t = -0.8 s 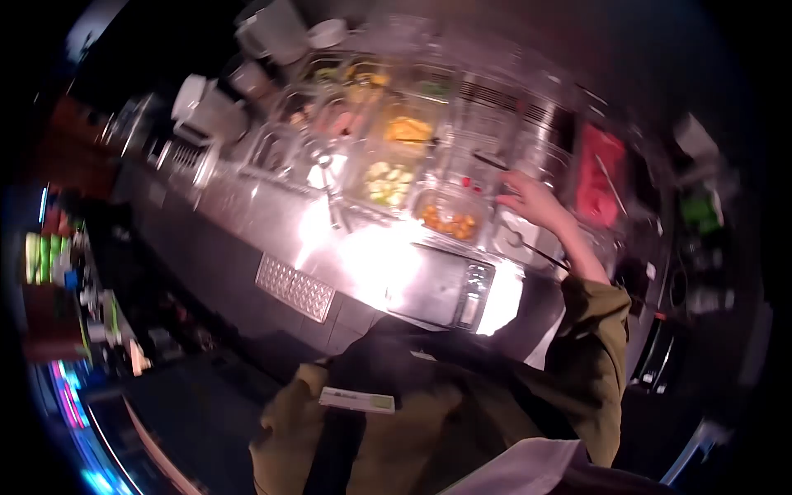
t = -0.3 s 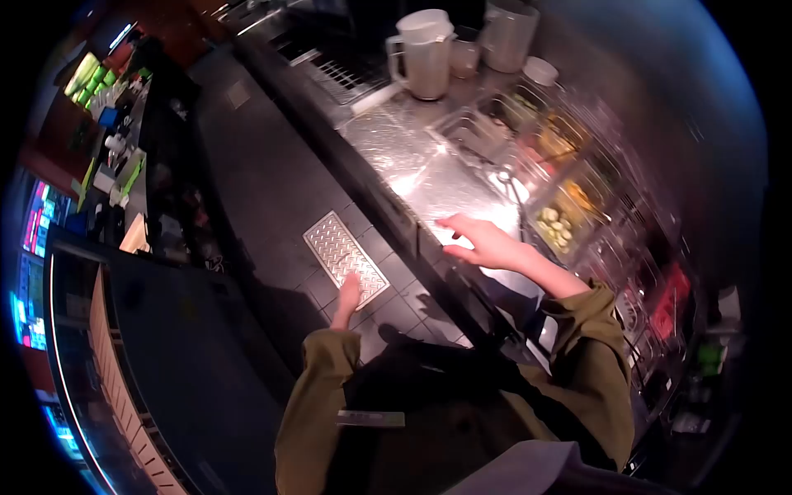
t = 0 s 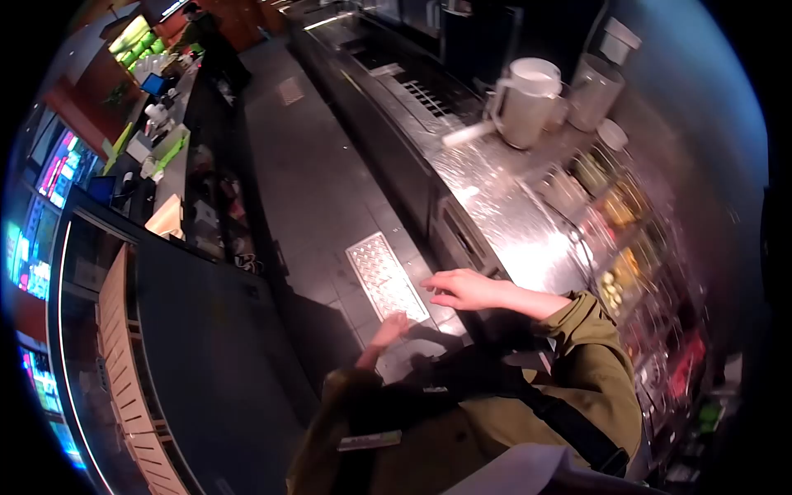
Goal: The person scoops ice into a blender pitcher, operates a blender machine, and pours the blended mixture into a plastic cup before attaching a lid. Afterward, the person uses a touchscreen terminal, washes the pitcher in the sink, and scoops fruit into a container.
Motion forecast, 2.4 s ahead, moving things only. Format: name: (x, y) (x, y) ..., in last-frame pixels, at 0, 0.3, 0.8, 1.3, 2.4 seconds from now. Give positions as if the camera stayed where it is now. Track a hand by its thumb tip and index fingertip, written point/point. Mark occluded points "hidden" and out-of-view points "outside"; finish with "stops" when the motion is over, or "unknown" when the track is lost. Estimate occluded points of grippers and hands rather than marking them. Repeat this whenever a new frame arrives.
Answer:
left hand: (405, 316)/(407, 322) (349, 272)/(352, 274) (332, 219)/(334, 226) (296, 160)/(295, 166) (289, 112)/(288, 119)
right hand: (435, 301)/(425, 283) (365, 254)/(360, 247) (322, 144)/(323, 142) (294, 103)/(301, 101) (286, 59)/(287, 61)

